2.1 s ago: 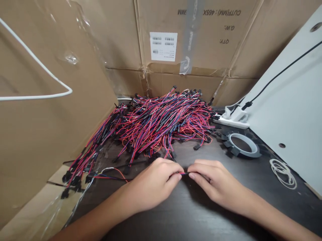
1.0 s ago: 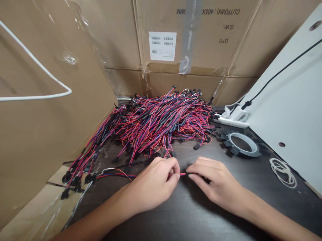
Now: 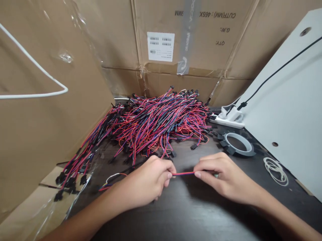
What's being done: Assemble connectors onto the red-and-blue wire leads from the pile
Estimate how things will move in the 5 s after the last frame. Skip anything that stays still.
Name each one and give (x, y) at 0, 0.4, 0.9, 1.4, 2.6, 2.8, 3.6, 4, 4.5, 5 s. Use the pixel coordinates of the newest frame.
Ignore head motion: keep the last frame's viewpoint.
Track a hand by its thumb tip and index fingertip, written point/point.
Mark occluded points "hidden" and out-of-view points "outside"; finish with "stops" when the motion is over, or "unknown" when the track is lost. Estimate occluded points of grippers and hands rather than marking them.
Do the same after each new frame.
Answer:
red-and-blue wire lead with black connectors: (181, 173) (180, 172) (179, 177) (182, 186) (182, 188) (183, 190) (185, 189) (187, 191) (184, 185) (186, 185)
left hand: (169, 173)/(172, 181) (167, 174)/(170, 183) (166, 175)/(173, 183) (173, 183)/(181, 195) (162, 201)/(188, 204) (169, 202)/(187, 198) (181, 189)/(182, 196) (179, 196)/(179, 201) (179, 185)/(180, 190) (184, 188)/(178, 191)
right hand: (194, 170)/(198, 181) (192, 169)/(194, 178) (190, 175)/(188, 183) (185, 184)/(192, 199) (189, 186)/(192, 196) (189, 186)/(192, 196) (187, 188)/(190, 198) (190, 188)/(194, 198) (189, 184)/(192, 192) (189, 185)/(192, 194)

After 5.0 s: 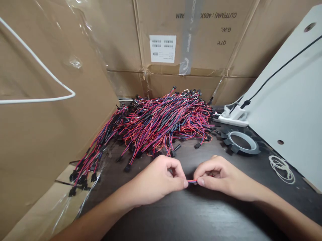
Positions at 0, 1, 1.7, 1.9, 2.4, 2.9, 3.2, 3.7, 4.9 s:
red-and-blue wire lead with black connectors: (192, 181) (191, 187) (187, 183) (186, 180) (186, 177) (187, 180) (187, 186) (189, 185) (188, 183)
left hand: (189, 185)/(184, 187) (190, 185)/(190, 192) (178, 181)/(187, 189) (173, 178)/(184, 185) (178, 176)/(181, 183) (180, 181)/(180, 190) (180, 186)/(182, 193) (180, 183)/(184, 192) (171, 186)/(185, 187)
right hand: (195, 182)/(198, 191) (193, 186)/(201, 205) (191, 183)/(194, 194) (191, 182)/(195, 192) (190, 179)/(193, 189) (189, 180)/(186, 189) (189, 184)/(188, 193) (190, 183)/(192, 196) (193, 182)/(193, 193)

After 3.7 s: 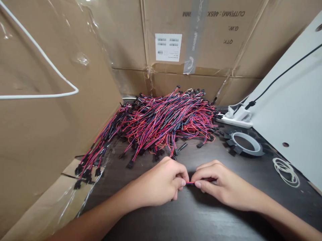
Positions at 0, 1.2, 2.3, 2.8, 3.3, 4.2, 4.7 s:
red-and-blue wire lead with black connectors: (191, 183) (190, 181) (189, 178) (191, 175) (192, 175) (193, 178) (192, 184)
left hand: (182, 181)/(185, 189) (173, 183)/(187, 185) (172, 183)/(182, 187) (178, 177)/(184, 187) (186, 176)/(185, 184) (186, 178)/(187, 183) (187, 180)/(189, 186)
right hand: (192, 181)/(193, 194) (194, 181)/(194, 191) (195, 176)/(196, 186) (195, 174)/(196, 184) (196, 175)/(197, 185) (195, 178)/(194, 187) (193, 183)/(194, 193)

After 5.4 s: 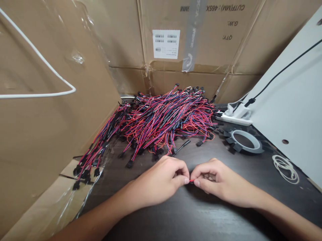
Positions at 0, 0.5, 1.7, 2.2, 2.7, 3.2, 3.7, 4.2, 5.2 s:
red-and-blue wire lead with black connectors: (192, 181) (192, 181) (189, 181) (189, 180) (192, 178) (196, 173) (189, 175) stops
left hand: (187, 180)/(188, 184) (186, 180)/(188, 187) (184, 190)/(178, 191) (187, 190)/(182, 191) (184, 182)/(182, 187) (183, 179)/(181, 184) (184, 177)/(182, 183) (186, 177)/(184, 184) (183, 176)/(185, 181)
right hand: (192, 182)/(194, 190) (193, 183)/(193, 190) (193, 181)/(197, 189) (193, 179)/(196, 186) (197, 176)/(197, 183) (203, 170)/(203, 166) (191, 179)/(188, 178) (193, 180)/(192, 185) (192, 175)/(190, 182)

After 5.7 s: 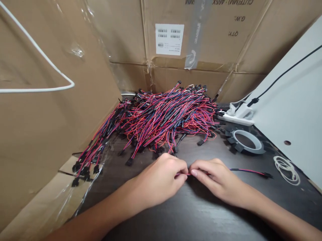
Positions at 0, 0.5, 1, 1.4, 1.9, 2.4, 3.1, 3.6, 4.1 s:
right hand: (191, 171)/(192, 181) (193, 171)/(193, 178) (192, 177)/(190, 182) (191, 175)/(190, 182) (191, 177)/(193, 184) (190, 177)/(192, 184) (189, 177)/(187, 184) (189, 178)/(185, 182) (189, 177)/(184, 182)

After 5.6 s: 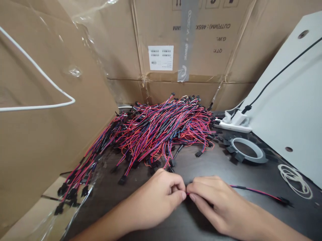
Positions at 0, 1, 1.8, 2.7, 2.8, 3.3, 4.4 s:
left hand: (183, 193)/(181, 204) (177, 195)/(181, 206) (179, 195)/(184, 205) (183, 193)/(183, 203) (184, 194)/(186, 202) (183, 198)/(185, 211) (184, 190)/(184, 203)

